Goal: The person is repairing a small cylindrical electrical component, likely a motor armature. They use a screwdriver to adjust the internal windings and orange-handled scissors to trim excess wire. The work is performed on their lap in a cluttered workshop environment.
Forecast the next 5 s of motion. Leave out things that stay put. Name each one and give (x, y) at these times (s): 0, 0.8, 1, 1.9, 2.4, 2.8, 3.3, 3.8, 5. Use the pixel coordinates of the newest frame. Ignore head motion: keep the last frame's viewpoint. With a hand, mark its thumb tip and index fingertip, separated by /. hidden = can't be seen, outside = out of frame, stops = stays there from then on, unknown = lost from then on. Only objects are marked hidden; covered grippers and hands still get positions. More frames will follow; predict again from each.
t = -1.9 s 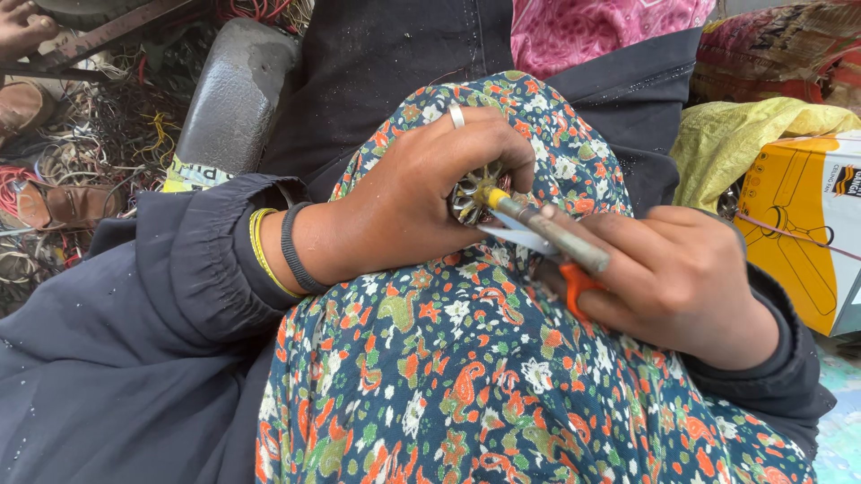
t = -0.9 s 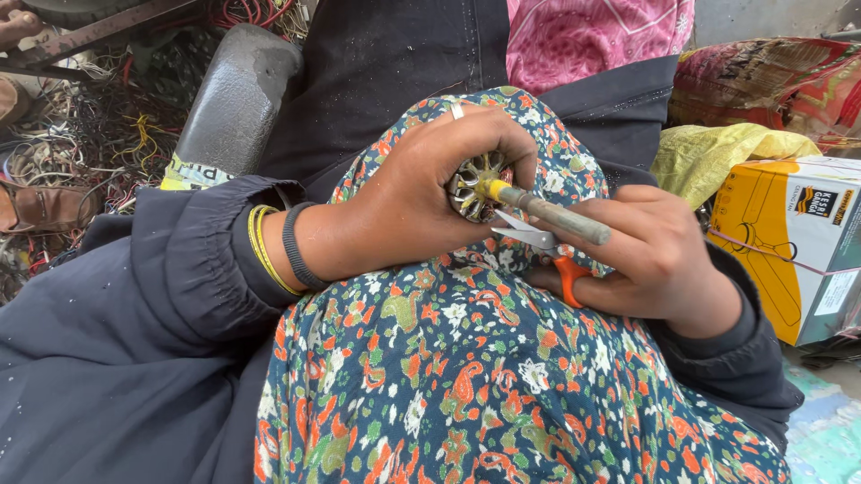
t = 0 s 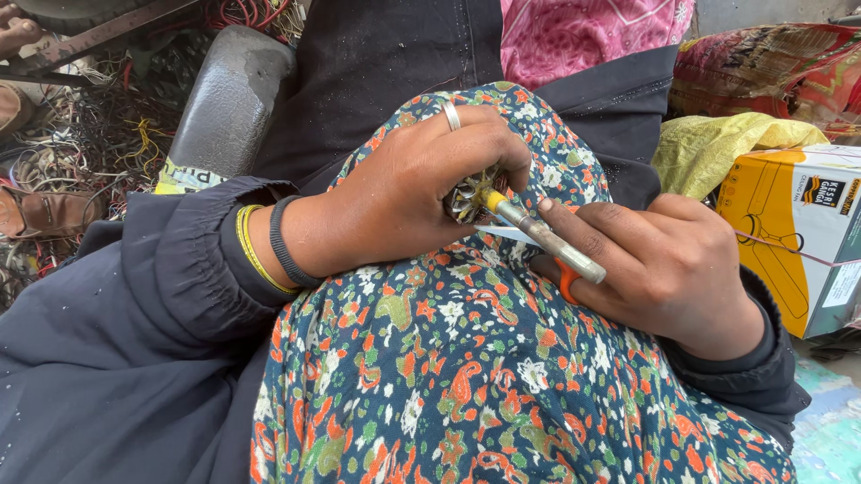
motor armature with metal shaft: (482, 196) (477, 196) (476, 188) (486, 214) (483, 212) (477, 193) (482, 193) (488, 208) (486, 207)
orange-handled scissors: (554, 249) (555, 244) (550, 237) (539, 259) (548, 261) (560, 254) (556, 248) (549, 251) (559, 262)
left hand: (506, 218)/(513, 178) (482, 212)/(503, 178) (482, 205)/(503, 164) (512, 246)/(523, 199) (505, 241)/(524, 199) (496, 220)/(514, 178) (507, 217)/(514, 174) (510, 231)/(519, 194) (512, 243)/(517, 200)
right hand: (554, 263)/(547, 212) (563, 261)/(543, 209) (559, 251)/(543, 206) (539, 289)/(525, 233) (554, 292)/(533, 255) (572, 269)/(544, 225) (572, 263)/(545, 212) (561, 262)/(538, 215) (579, 281)/(555, 232)

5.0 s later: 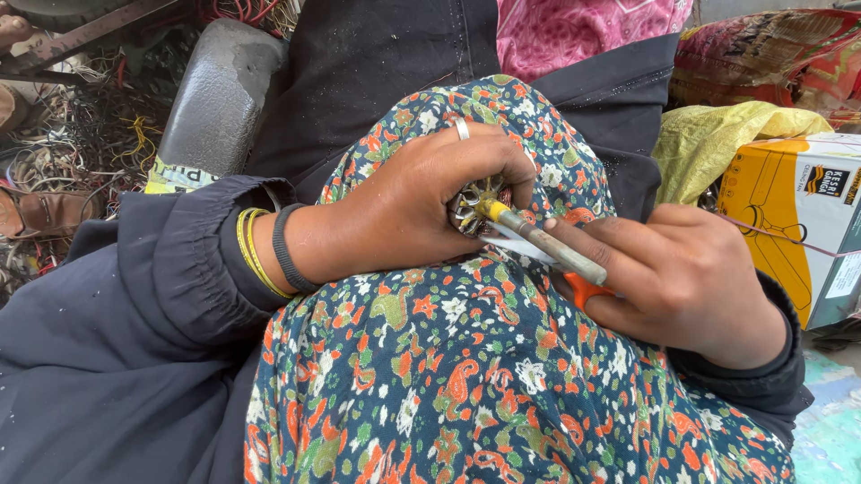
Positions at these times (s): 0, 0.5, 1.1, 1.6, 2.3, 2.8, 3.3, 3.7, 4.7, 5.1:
motor armature with metal shaft: (486, 207) (486, 209) (491, 218) (477, 190) (481, 193) (484, 198) (482, 200) (484, 198) (502, 225) (489, 211)
orange-handled scissors: (560, 262) (559, 263) (554, 270) (605, 241) (568, 253) (555, 254) (565, 252) (565, 250) (555, 264) (565, 261)
left hand: (512, 243)/(517, 200) (504, 240)/(522, 195) (520, 259)/(527, 210) (516, 250)/(519, 191) (519, 238)/(525, 183) (526, 243)/(527, 187) (514, 234)/(520, 191) (507, 229)/(513, 185) (532, 265)/(535, 215) (524, 257)/(531, 205)
right hand: (580, 281)/(555, 231) (569, 283)/(552, 233) (559, 286)/(548, 233) (575, 273)/(599, 211) (576, 280)/(571, 227) (569, 266)/(550, 221) (572, 266)/(555, 221) (569, 265)/(556, 218) (567, 279)/(556, 240) (574, 273)/(555, 228)

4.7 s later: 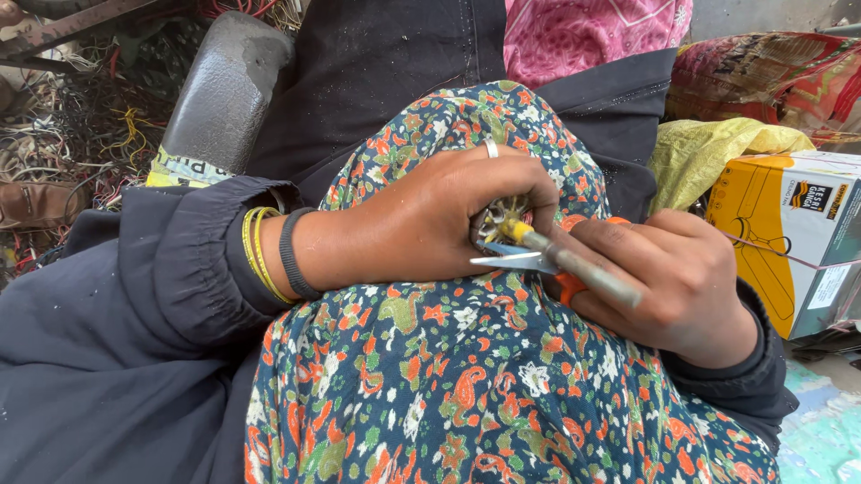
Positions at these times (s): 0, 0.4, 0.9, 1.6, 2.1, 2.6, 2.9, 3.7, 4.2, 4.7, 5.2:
motor armature with metal shaft: (507, 227) (496, 213) (494, 206) (490, 218) (491, 218) (493, 218) (482, 212) (482, 188) (496, 193) (491, 200) (507, 218)
orange-handled scissors: (556, 268) (566, 265) (566, 260) (558, 265) (558, 264) (559, 262) (552, 259) (566, 255) (566, 253) (562, 253) (572, 264)
left hand: (536, 267)/(541, 218) (528, 260)/(538, 208) (506, 230)/(527, 193) (522, 260)/(523, 211) (528, 263)/(527, 214) (519, 261)/(532, 214) (495, 255)/(522, 207) (502, 211)/(525, 169) (514, 216)/(528, 180) (499, 216)/(516, 189) (530, 252)/(539, 212)
right hand: (567, 283)/(557, 244) (574, 277)/(558, 232) (575, 271)/(557, 224) (573, 279)/(551, 237) (567, 280)/(549, 236) (553, 299)/(542, 239) (547, 294)/(541, 237) (572, 284)/(567, 227) (562, 277)/(559, 225) (567, 274)/(555, 221) (569, 278)/(565, 232)

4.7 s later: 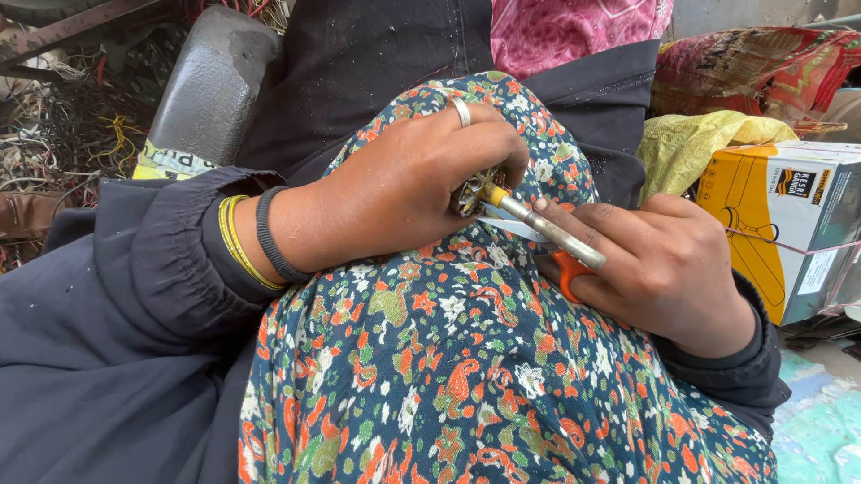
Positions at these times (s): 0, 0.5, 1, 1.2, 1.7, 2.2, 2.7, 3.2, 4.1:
motor armature with metal shaft: (482, 191) (498, 208) (494, 203) (493, 205) (491, 200) (490, 204) (499, 213) (480, 163) (467, 125)
orange-handled scissors: (554, 245) (564, 255) (566, 259) (564, 257) (559, 257) (548, 252) (556, 262) (605, 205) (506, 165)
left hand: (491, 207)/(507, 179) (522, 242)/(530, 201) (514, 229)/(525, 191) (512, 230)/(522, 189) (482, 209)/(513, 181) (530, 242)/(524, 193) (527, 253)/(526, 209) (519, 213)/(529, 150) (522, 170)/(502, 121)
right hand: (559, 265)/(546, 213) (561, 270)/(556, 223) (579, 267)/(558, 219) (581, 269)/(555, 219) (575, 275)/(558, 227) (562, 271)/(553, 231) (552, 305)/(542, 237) (580, 248)/(599, 181) (513, 188)/(529, 162)

